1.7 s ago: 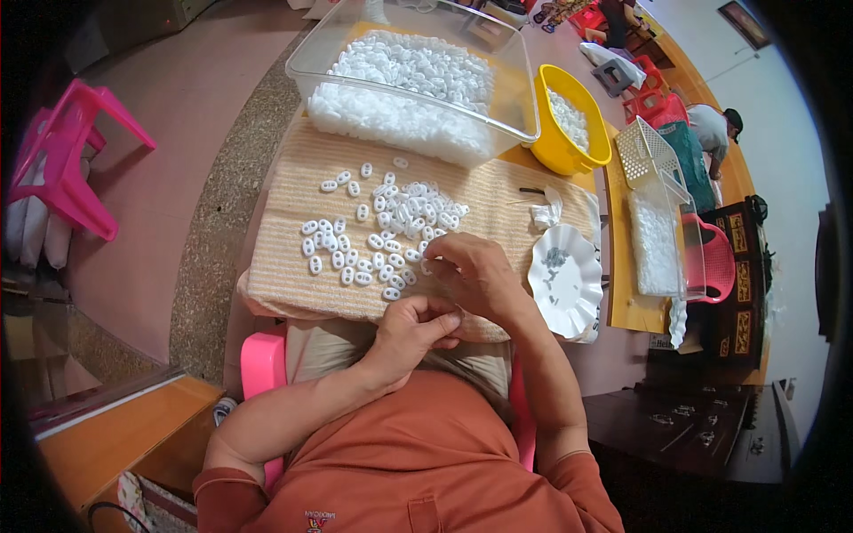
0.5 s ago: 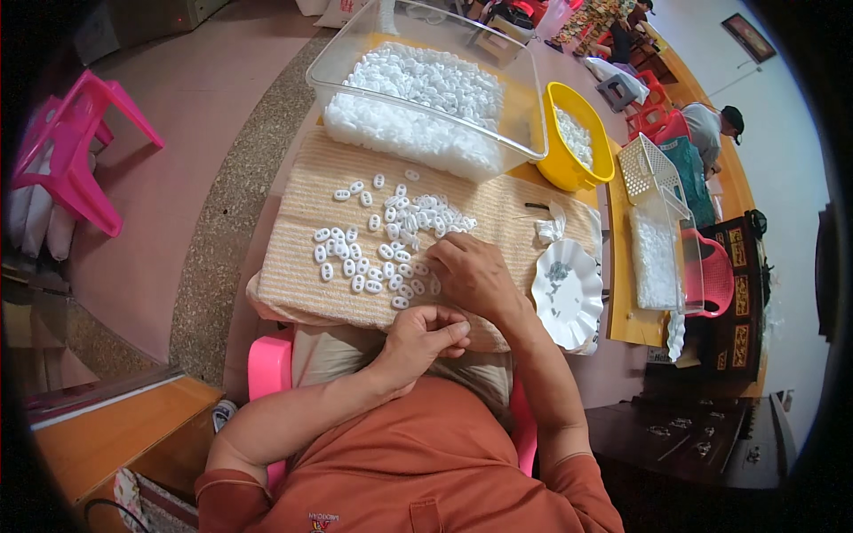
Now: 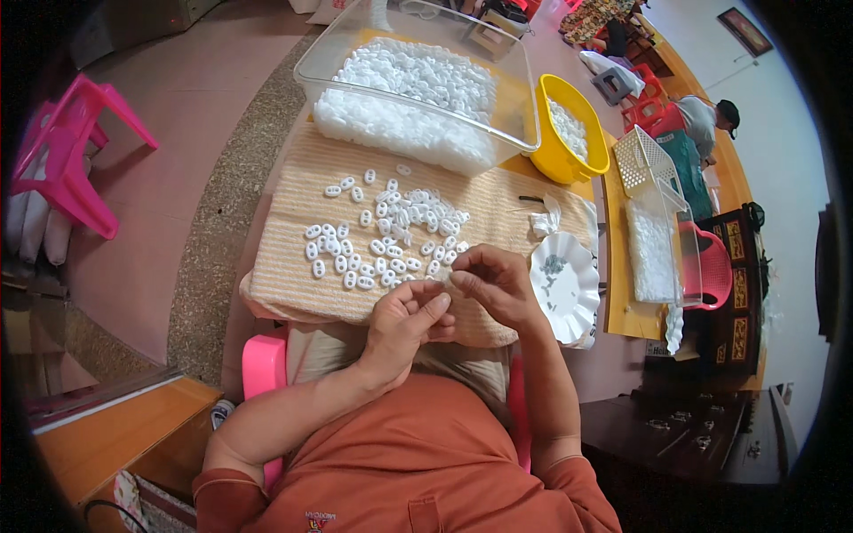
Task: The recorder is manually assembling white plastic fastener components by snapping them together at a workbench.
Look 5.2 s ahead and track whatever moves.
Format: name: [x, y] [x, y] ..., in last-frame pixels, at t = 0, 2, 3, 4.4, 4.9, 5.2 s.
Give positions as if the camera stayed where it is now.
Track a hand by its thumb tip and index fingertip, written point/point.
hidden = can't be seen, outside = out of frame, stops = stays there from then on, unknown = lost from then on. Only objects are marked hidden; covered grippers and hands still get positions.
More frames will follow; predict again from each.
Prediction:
small white plastic fastener insert: [446, 277] hidden hidden [441, 297] stops
right hand: [456, 277]/[456, 271] [452, 297]/[444, 292] [456, 296]/[447, 294] [458, 294]/[451, 294] stops

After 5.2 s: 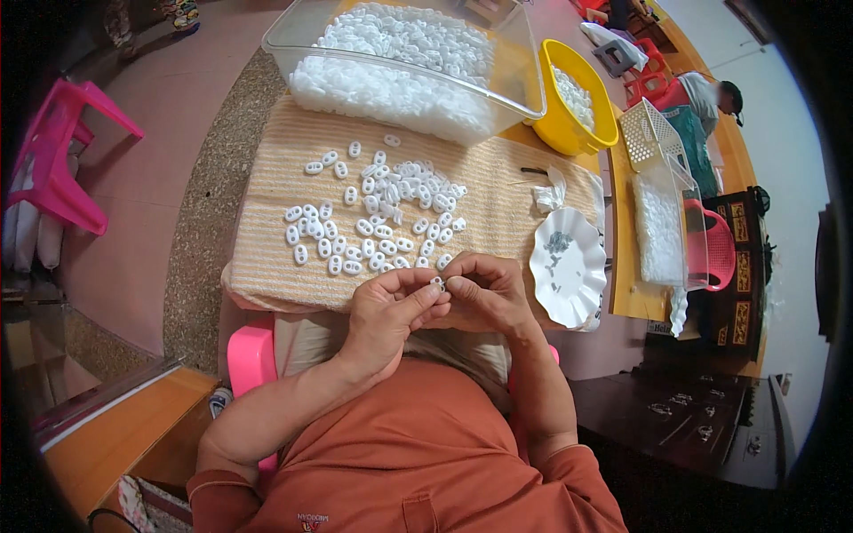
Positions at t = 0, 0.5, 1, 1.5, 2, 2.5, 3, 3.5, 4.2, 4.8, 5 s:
right hand: [453, 280]/[449, 282] [448, 287]/[444, 291] [452, 284]/[445, 284] [465, 276]/[459, 265] [465, 266]/[459, 255] [454, 283]/[452, 282] [447, 284]/[444, 285] [449, 283]/[443, 284] [466, 266]/[464, 253] stops

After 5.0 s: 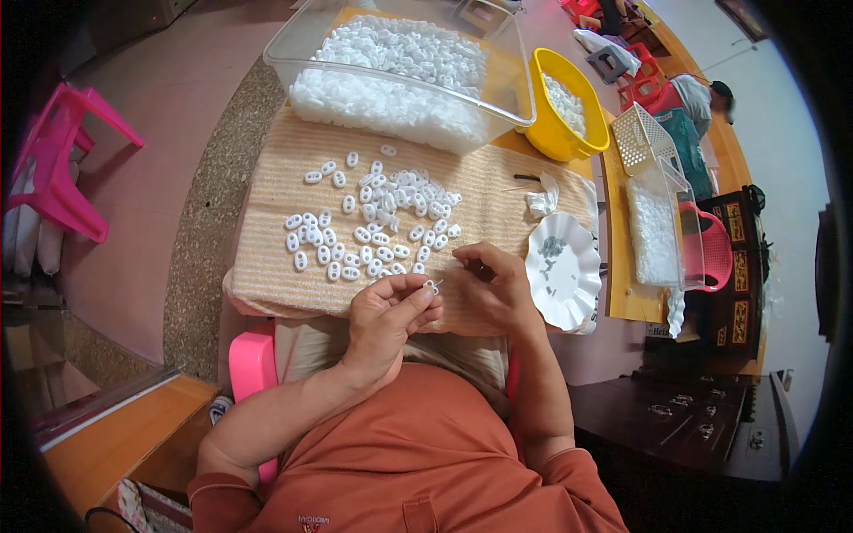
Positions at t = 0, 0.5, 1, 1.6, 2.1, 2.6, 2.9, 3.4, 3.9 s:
right hand: [457, 274]/[461, 262] [450, 288]/[444, 276] [450, 300]/[437, 280] [456, 290]/[449, 274] [457, 292]/[449, 272] [459, 292]/[451, 272] [457, 297]/[445, 276] stops

